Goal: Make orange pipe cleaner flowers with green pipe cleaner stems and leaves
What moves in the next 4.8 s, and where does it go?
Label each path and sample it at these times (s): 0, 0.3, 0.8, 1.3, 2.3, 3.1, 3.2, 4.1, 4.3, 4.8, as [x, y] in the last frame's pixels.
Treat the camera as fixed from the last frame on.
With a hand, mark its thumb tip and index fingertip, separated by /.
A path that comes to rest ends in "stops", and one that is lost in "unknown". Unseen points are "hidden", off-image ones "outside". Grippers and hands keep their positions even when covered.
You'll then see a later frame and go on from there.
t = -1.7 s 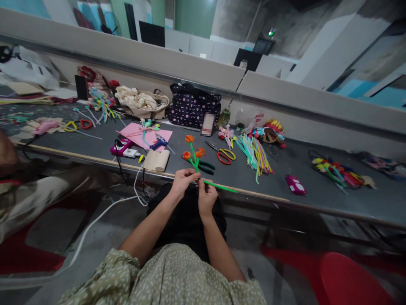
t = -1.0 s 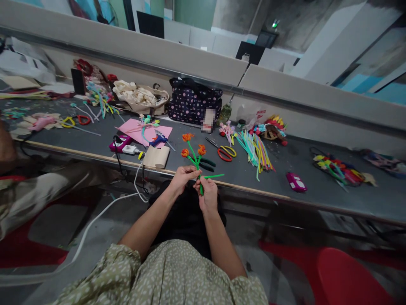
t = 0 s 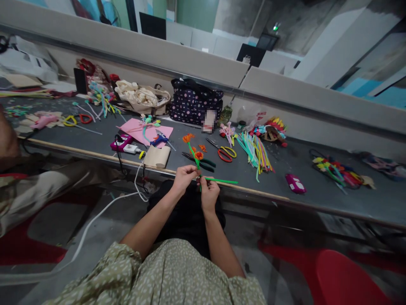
left hand: [202, 171]/[199, 174] [201, 174]/[197, 175] [204, 171]/[200, 170] [203, 170]/[199, 172] [201, 168]/[198, 167] [199, 175]/[199, 167] [197, 174]/[197, 167] [197, 176]/[198, 175] [197, 175]/[199, 178] [206, 180]/[204, 181]

